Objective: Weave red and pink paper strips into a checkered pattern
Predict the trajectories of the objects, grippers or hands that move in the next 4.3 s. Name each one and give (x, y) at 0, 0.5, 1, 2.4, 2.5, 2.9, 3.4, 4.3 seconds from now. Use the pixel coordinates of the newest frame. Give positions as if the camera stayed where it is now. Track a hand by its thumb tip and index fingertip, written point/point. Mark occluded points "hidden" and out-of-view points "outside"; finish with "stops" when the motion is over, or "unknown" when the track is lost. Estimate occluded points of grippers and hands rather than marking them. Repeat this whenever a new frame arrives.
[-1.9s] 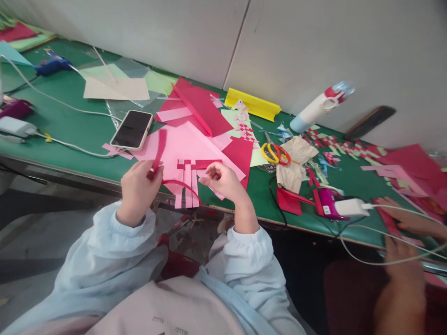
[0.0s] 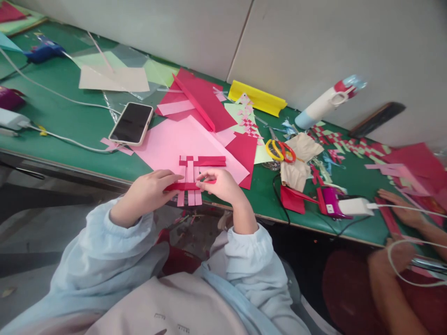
folded red paper strip: (186, 186) (187, 185) (186, 181) (174, 182) (174, 186) (178, 200) stops
left hand: (178, 188)/(182, 179) (183, 189)/(185, 177) (179, 185)/(180, 176) (175, 187)/(169, 185) (176, 193)/(170, 190) (181, 211)/(173, 208) (181, 209)/(169, 200) (180, 208)/(170, 201)
right hand: (196, 183)/(197, 181) (197, 179)/(200, 177) (201, 174)/(203, 173) (194, 180)/(194, 177) (193, 185)/(193, 181) (192, 196)/(191, 189) stops

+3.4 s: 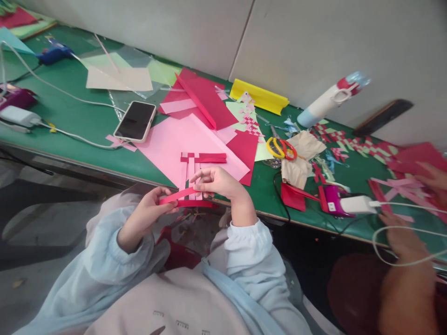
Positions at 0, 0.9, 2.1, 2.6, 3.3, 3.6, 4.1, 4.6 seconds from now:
folded red paper strip: (179, 195) (178, 194) (177, 194) (184, 203) (183, 211) (180, 215) (193, 213) (192, 211)
left hand: (181, 203)/(170, 195) (180, 203)/(171, 195) (181, 200)/(172, 194) (184, 208)/(176, 201) (186, 215)/(182, 208) (183, 218)/(180, 209) (175, 199)/(182, 188) (177, 190)/(182, 184)
right hand: (192, 189)/(190, 184) (192, 189)/(190, 184) (191, 190)/(189, 184) (201, 200)/(199, 198) (195, 214)/(195, 213) (190, 214)/(191, 218) (202, 216)/(207, 218) (202, 213)/(205, 216)

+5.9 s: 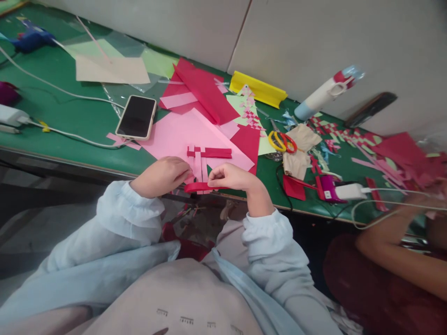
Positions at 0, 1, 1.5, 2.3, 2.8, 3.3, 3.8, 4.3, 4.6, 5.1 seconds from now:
folded red paper strip: (198, 187) (198, 189) (199, 177) (202, 172) (201, 175) (203, 172) (204, 165) (204, 164) (204, 164) (209, 162)
left hand: (191, 173)/(188, 178) (190, 173)/(187, 177) (191, 171)/(189, 175) (193, 188)/(196, 184) (193, 184)/(196, 180) (191, 182)/(195, 180) (192, 184)/(193, 182) (196, 189)/(201, 186) (197, 188)/(200, 182) (198, 170)/(200, 169)
right hand: (208, 186)/(211, 189) (206, 185)/(207, 188) (205, 176)/(210, 180) (205, 170)/(213, 176) (207, 176)/(207, 169) (209, 171)/(209, 166) (212, 163)/(211, 159) (214, 159)/(210, 157) (213, 159)/(210, 155) (218, 152)/(213, 154)

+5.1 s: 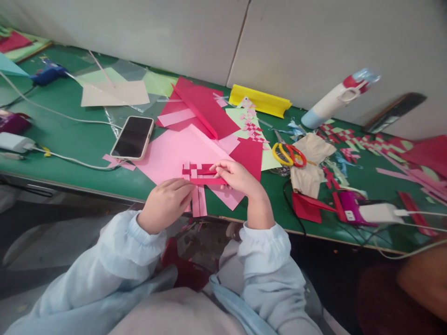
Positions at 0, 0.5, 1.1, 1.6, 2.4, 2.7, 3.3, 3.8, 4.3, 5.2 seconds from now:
folded red paper strip: (205, 181) (210, 179) (211, 179) (209, 180) (209, 177) (208, 177) (208, 178) (207, 179) (185, 167) (202, 182)
left hand: (193, 191)/(195, 189) (198, 184)/(195, 179) (187, 179)/(204, 161) (188, 181)/(202, 170) (197, 182)/(197, 177) (196, 181)/(196, 176) (200, 185)/(196, 182) (198, 186)/(196, 180) (192, 184)/(195, 175) (196, 213)/(201, 210)
right hand: (215, 169)/(210, 172) (223, 174)/(218, 171) (222, 171)/(221, 167) (216, 174)/(217, 168) (207, 219)/(204, 205) (206, 213)/(201, 205) (225, 167)/(225, 172) (217, 174)/(217, 176) (203, 196)/(200, 199) (209, 185)/(204, 178)

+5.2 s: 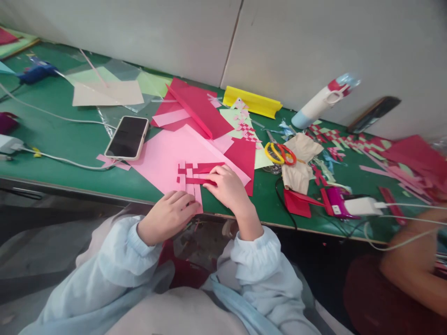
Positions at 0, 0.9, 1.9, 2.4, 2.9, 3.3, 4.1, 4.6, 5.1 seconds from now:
folded red paper strip: (198, 181) (197, 179) (197, 179) (197, 180) (192, 188) hidden hidden (195, 180) (177, 188)
pink and red paper weave: (191, 178) (190, 178) (190, 180) (190, 182) (190, 189) (194, 189) (213, 181) (220, 174) (200, 182)
left hand: (192, 211)/(197, 208) (200, 209)/(200, 207) (183, 218)/(193, 215) (185, 222)/(197, 220) (175, 197)/(183, 189) (176, 197)/(185, 175) (193, 177)/(201, 159) (209, 166)/(215, 154) (183, 170)/(184, 158)
right hand: (204, 184)/(199, 177) (205, 182)/(205, 177) (205, 179)/(205, 178) (205, 180)/(204, 177) (200, 185)/(193, 184) (192, 186)/(193, 178) (210, 179)/(210, 178) (226, 176)/(226, 169) (202, 181)/(201, 174)

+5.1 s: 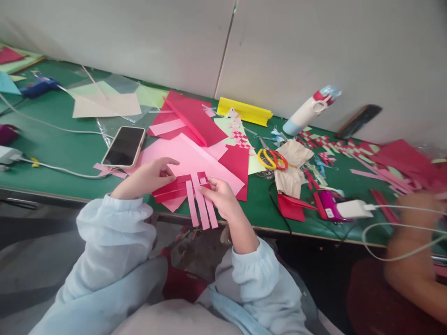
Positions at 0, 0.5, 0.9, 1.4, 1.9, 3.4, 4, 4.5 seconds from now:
left hand: (178, 177)/(179, 166) (172, 176)/(176, 166) (168, 180)/(173, 171) (176, 189)/(179, 193) (183, 191)/(190, 192) (174, 189)/(181, 198) (173, 189)/(181, 199) (177, 199)/(180, 203)
right hand: (196, 187)/(196, 181) (211, 188)/(207, 184) (203, 186)/(197, 179) (201, 187)/(195, 182) (200, 186)/(195, 182) (204, 189)/(199, 187) (204, 189)/(198, 187) (195, 190)/(190, 189)

